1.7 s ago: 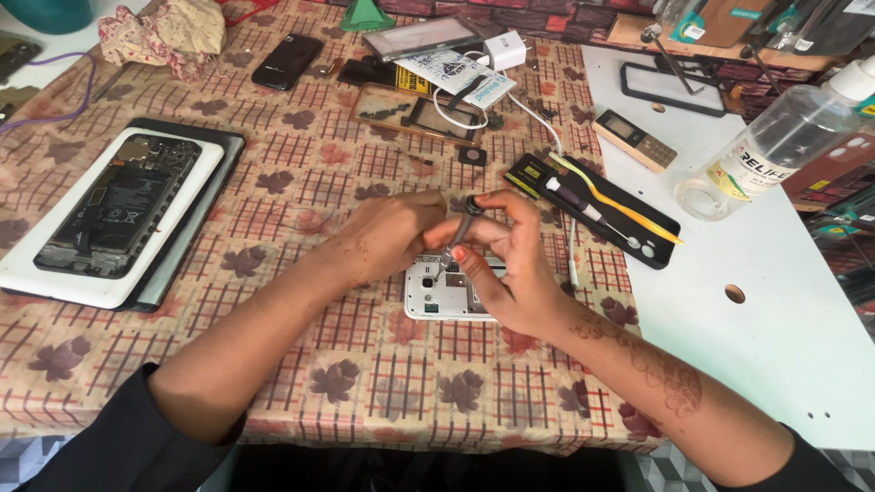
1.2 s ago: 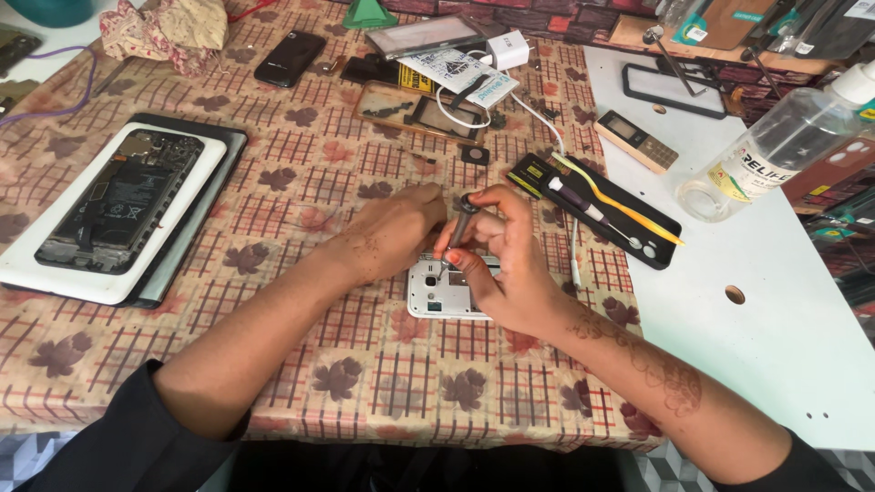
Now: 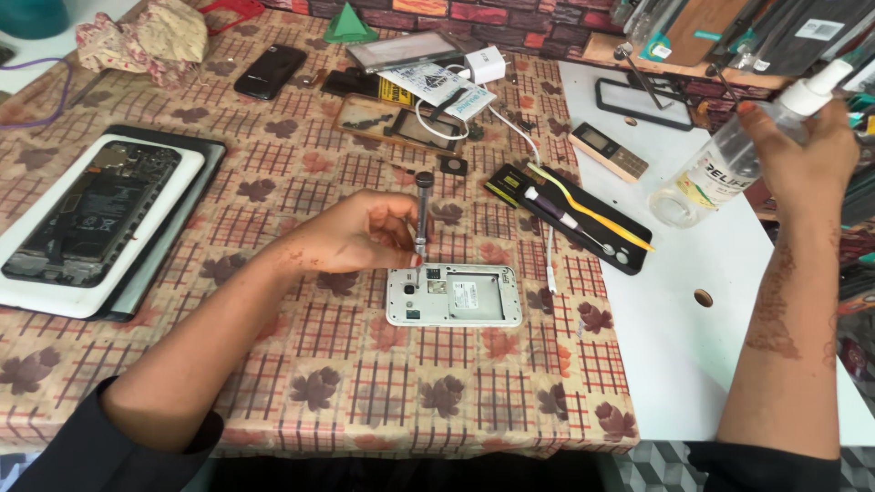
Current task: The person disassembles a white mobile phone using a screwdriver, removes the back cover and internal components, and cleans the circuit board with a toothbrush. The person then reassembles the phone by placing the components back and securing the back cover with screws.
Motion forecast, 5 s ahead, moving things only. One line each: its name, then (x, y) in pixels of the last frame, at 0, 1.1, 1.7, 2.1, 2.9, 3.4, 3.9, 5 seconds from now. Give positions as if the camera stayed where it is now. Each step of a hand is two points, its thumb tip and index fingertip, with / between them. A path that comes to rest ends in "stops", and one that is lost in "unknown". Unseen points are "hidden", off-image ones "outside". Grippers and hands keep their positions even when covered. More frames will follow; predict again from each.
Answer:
precision screwdriver: (422, 219) (419, 216) (422, 218) (424, 219) (423, 220) (429, 232) (445, 249) (442, 250)
clear plastic spray bottle: (736, 159) (779, 164) (756, 144) (772, 141) (767, 159) (762, 167) stops
left hand: (416, 266)/(421, 246) (416, 265)/(425, 244) (417, 268)/(429, 248) (418, 269)/(430, 251) (416, 270)/(436, 248) (417, 277)/(432, 260) (363, 230)/(378, 217) (376, 249)/(383, 241)
right hand: (745, 122)/(818, 94) (815, 123)/(850, 118) (828, 101)/(862, 105) (775, 142)/(846, 120) (763, 145)/(839, 139) (615, 148)/(693, 89) (428, 258)/(448, 204) (431, 269)/(454, 217)

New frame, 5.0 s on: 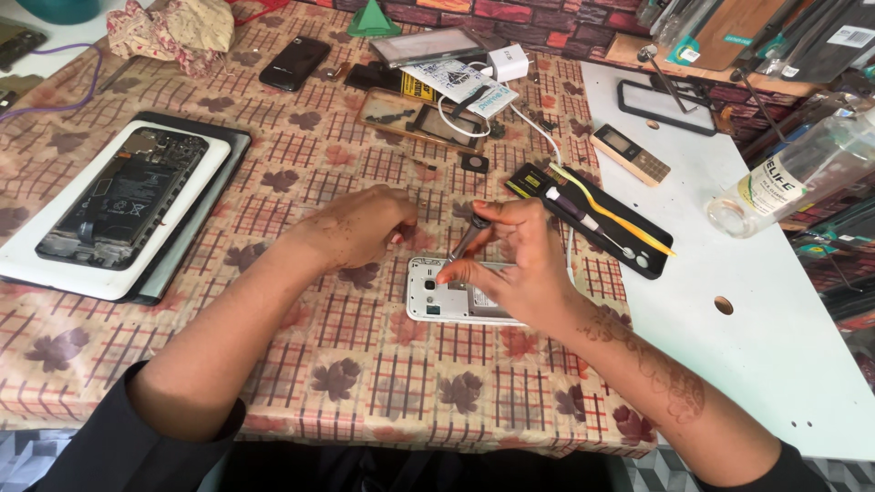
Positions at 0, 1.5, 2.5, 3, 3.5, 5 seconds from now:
precision screwdriver: (463, 246) (490, 205) (508, 197) (569, 164) (568, 170) (531, 203)
left hand: (394, 243)/(402, 235) (400, 234)/(399, 223) (444, 304)/(441, 260) (434, 330)/(459, 262) (390, 203)/(408, 191) (386, 212)/(400, 203)
right hand: (452, 265)/(478, 213) (467, 235)/(516, 158) (499, 216)/(537, 141) (564, 183)/(591, 104) (568, 187)/(591, 106) (532, 228)/(537, 150)

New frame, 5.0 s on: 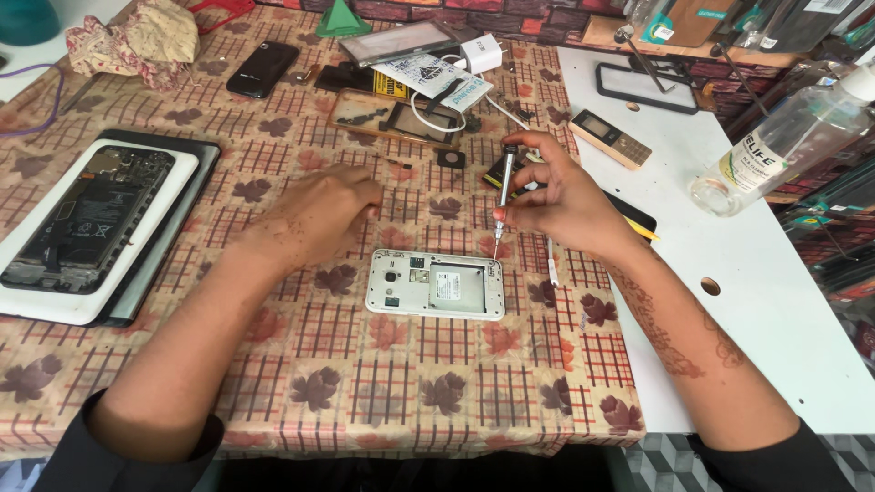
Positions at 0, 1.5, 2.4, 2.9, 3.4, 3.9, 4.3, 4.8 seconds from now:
left hand: (358, 216)/(372, 206) (429, 328)/(446, 259) stops

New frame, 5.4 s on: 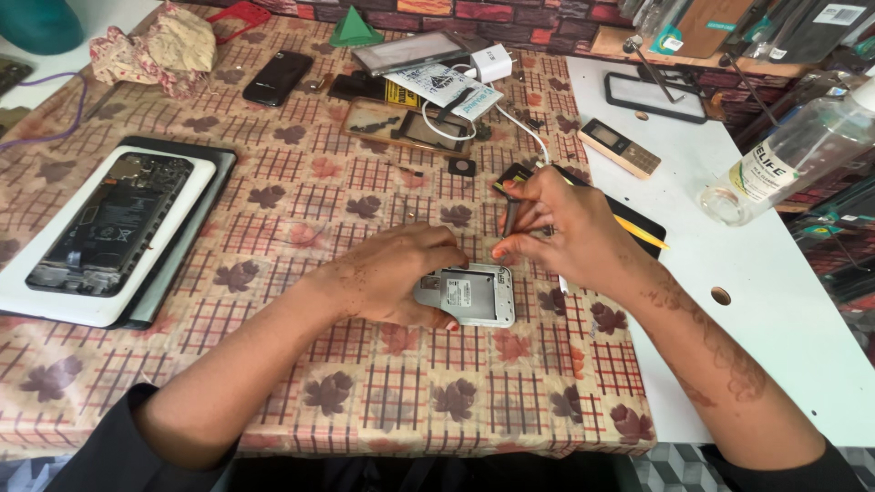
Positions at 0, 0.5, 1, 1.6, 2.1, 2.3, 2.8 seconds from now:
precision screwdriver: (510, 223) (535, 223) (517, 231) (525, 225) (515, 230) (515, 223) (529, 223)
left hand: (444, 330)/(460, 263) (443, 329)/(457, 263) (443, 331)/(458, 264) (346, 226)/(382, 214) (347, 233)/(380, 216) (347, 238)/(380, 216) (346, 237)/(386, 212)
right hand: (504, 244)/(521, 200) (530, 226)/(559, 190) (501, 256)/(526, 193) (523, 236)/(546, 181) (508, 242)/(532, 181) (507, 244)/(534, 183) (536, 218)/(559, 178)

